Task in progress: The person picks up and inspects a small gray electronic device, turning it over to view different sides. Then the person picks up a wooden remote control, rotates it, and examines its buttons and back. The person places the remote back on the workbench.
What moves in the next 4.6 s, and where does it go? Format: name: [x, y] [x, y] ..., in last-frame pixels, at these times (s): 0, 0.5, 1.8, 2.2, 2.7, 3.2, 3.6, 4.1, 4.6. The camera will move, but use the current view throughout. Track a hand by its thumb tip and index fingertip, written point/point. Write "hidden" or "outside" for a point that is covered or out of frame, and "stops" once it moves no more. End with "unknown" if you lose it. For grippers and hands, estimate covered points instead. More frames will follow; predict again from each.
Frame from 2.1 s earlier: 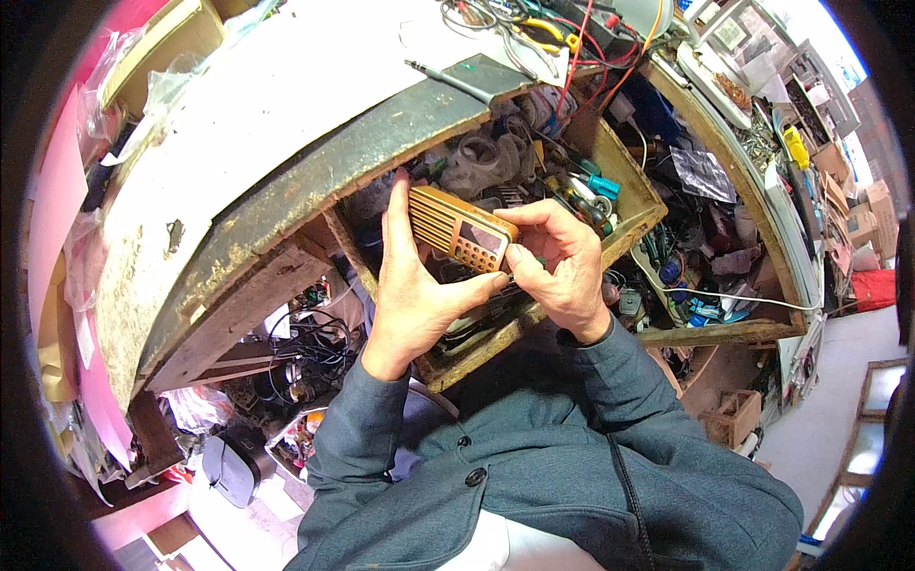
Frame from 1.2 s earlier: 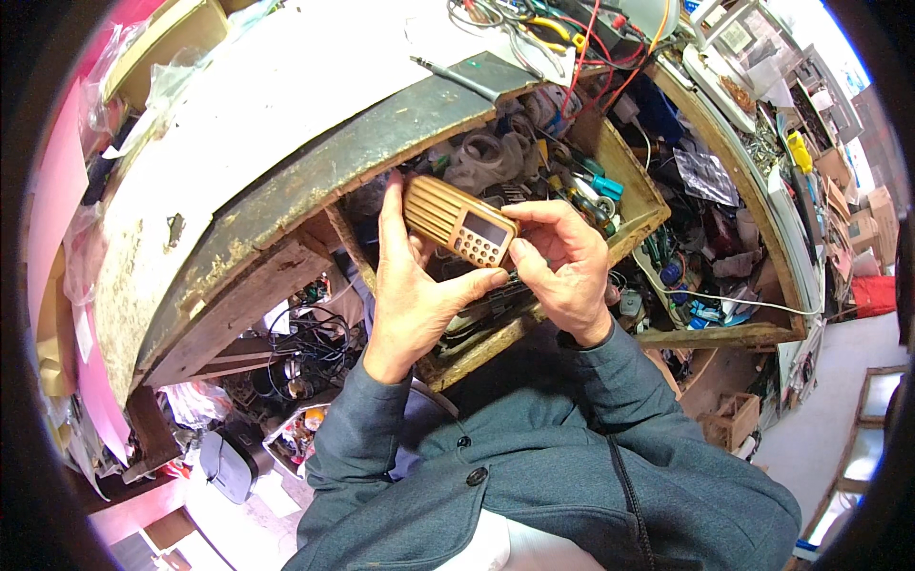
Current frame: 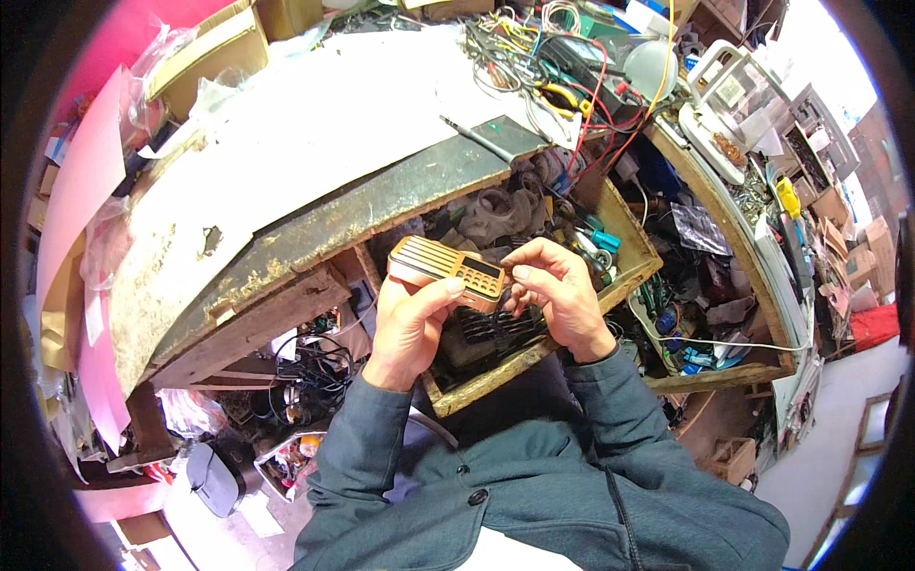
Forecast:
gold pocket radio with keypad: [446, 271] [440, 269] [435, 309] [429, 336] [417, 351] stops
gray precision screwdriver: [480, 140] [480, 140] [479, 270] [481, 299] [479, 302] [460, 292] stops
left hand: [455, 282]/[448, 250] [452, 280]/[439, 245] [436, 277]/[479, 265] [439, 317]/[472, 288] [433, 327]/[464, 307] [410, 322]/[451, 296] [411, 319]/[450, 295] [413, 320]/[450, 294] [418, 322]/[453, 293]
right hand: [518, 270]/[507, 264] [539, 217]/[534, 211] [494, 243]/[483, 213] [506, 270]/[500, 267] [501, 290]/[507, 284] [547, 289]/[547, 285] [532, 308]/[535, 300] [533, 309]/[536, 300] [527, 305]/[527, 290]

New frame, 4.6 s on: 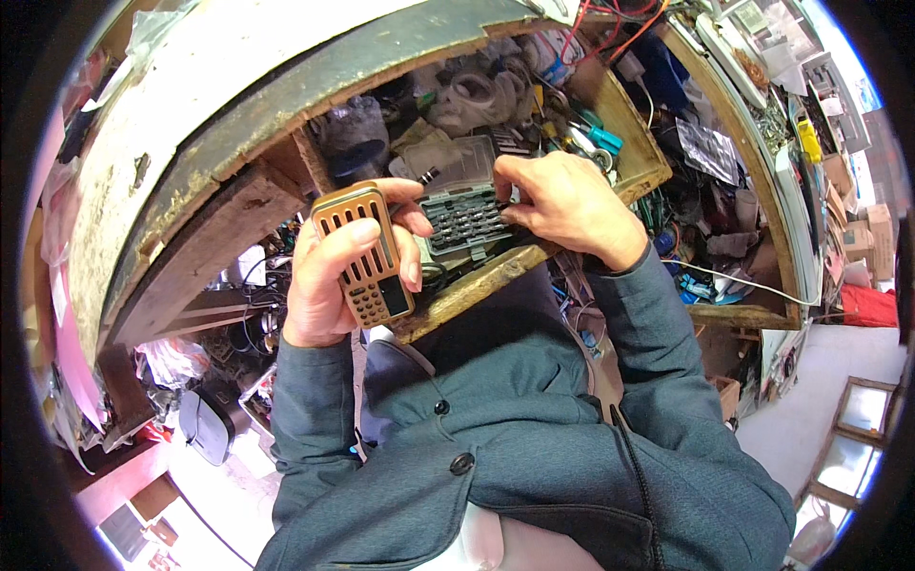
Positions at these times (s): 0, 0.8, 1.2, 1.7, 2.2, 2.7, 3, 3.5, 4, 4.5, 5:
gold pocket radio with keypad: [365, 256] [355, 265] [366, 258] [422, 229] [439, 230] [422, 224] [378, 246] [365, 228] [380, 211] [393, 213] [405, 231]
gray precision screwdriver: [425, 178] [442, 194] [449, 201] hidden hidden hidden hidden hidden hidden hidden hidden
screwdriver bit case with clear lid: [465, 218] [465, 218] [465, 218] [478, 216] [482, 221] [479, 228] [466, 225] [478, 184] [473, 174] [485, 178] [502, 209]
left hand: [364, 224]/[414, 188] [341, 215]/[395, 178] [365, 205]/[399, 180] [452, 254]/[449, 232] [462, 254]/[444, 249] [448, 241]/[434, 243] [402, 204]/[415, 201] [397, 186]/[392, 178] [366, 132]/[396, 153] [431, 174]/[417, 160] [451, 222]/[427, 185]
right hand: [511, 206]/[512, 188] [501, 180]/[491, 171] [490, 188]/[492, 174] [482, 194]/[497, 149] [483, 214]/[490, 180] [480, 207]/[483, 189] [480, 199]/[480, 195] [498, 161]/[490, 141] [548, 139]/[491, 128] [514, 243]/[481, 140] [497, 251]/[489, 173]

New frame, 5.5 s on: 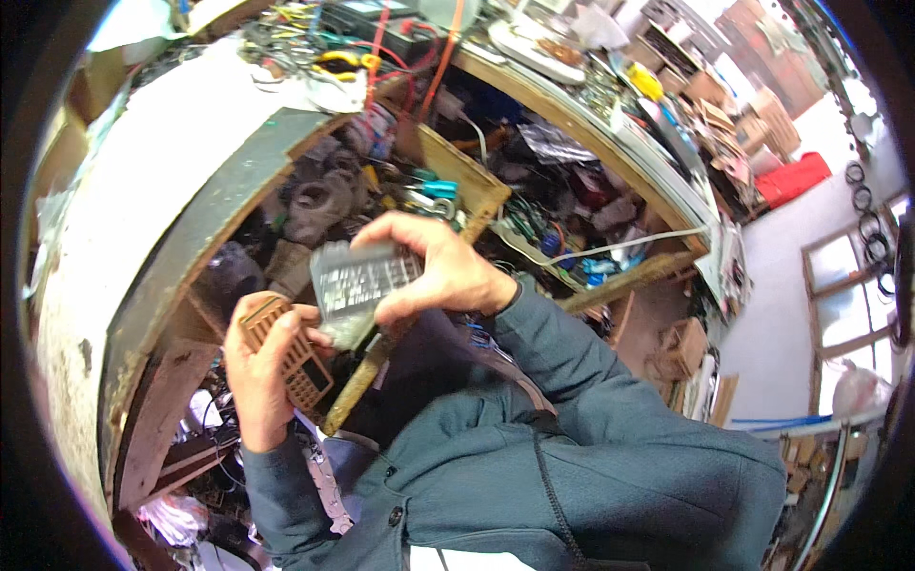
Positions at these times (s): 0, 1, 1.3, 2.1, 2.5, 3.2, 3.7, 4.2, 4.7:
gold pocket radio with keypad: [287, 353] [288, 367] [287, 363] [291, 359] [285, 354] [292, 299] [292, 300] [287, 296] [274, 282]
left hand: [290, 313]/[284, 301] [292, 332]/[284, 308] [296, 334]/[286, 309] [303, 328]/[291, 306] [277, 310]/[282, 295] [249, 273]/[293, 255] [251, 283]/[296, 264] [244, 282]/[286, 263] [250, 277]/[276, 260]
right hand: [385, 313]/[366, 247] [594, 258]/[594, 264] [595, 244]/[601, 247] [597, 245]/[604, 247] [590, 255]/[601, 249] [498, 231]/[489, 221] [427, 213]/[431, 198] [431, 202]/[432, 190] [426, 212]/[429, 195]

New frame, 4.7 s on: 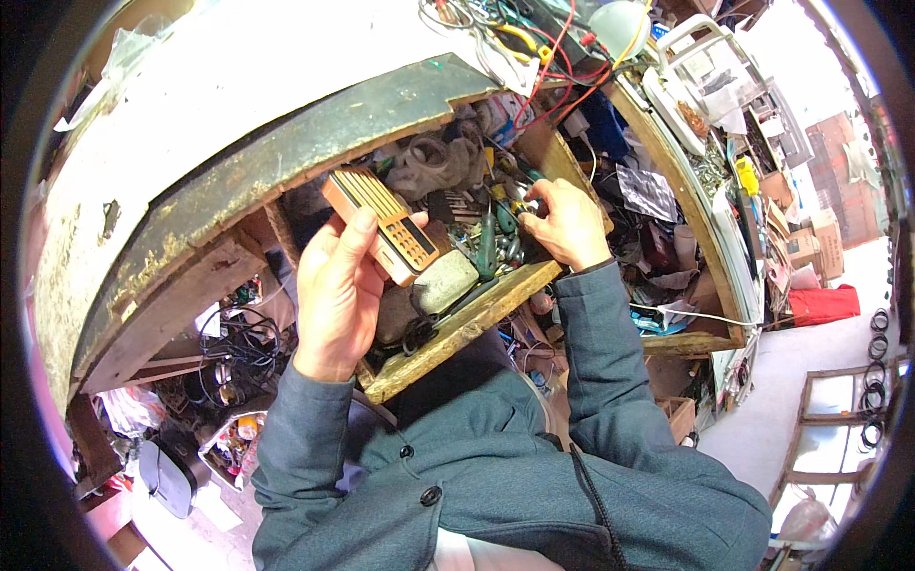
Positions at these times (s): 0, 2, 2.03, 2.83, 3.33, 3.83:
left hand: [360, 209]/[386, 202] [336, 206]/[394, 202] [336, 206]/[393, 203] [344, 201]/[392, 196] [338, 206]/[391, 196] [339, 208]/[391, 197]
right hand: [526, 213]/[533, 198] [548, 184]/[556, 168] [550, 183]/[559, 169] [536, 171]/[536, 166] [537, 177]/[539, 172] [546, 180]/[548, 174]

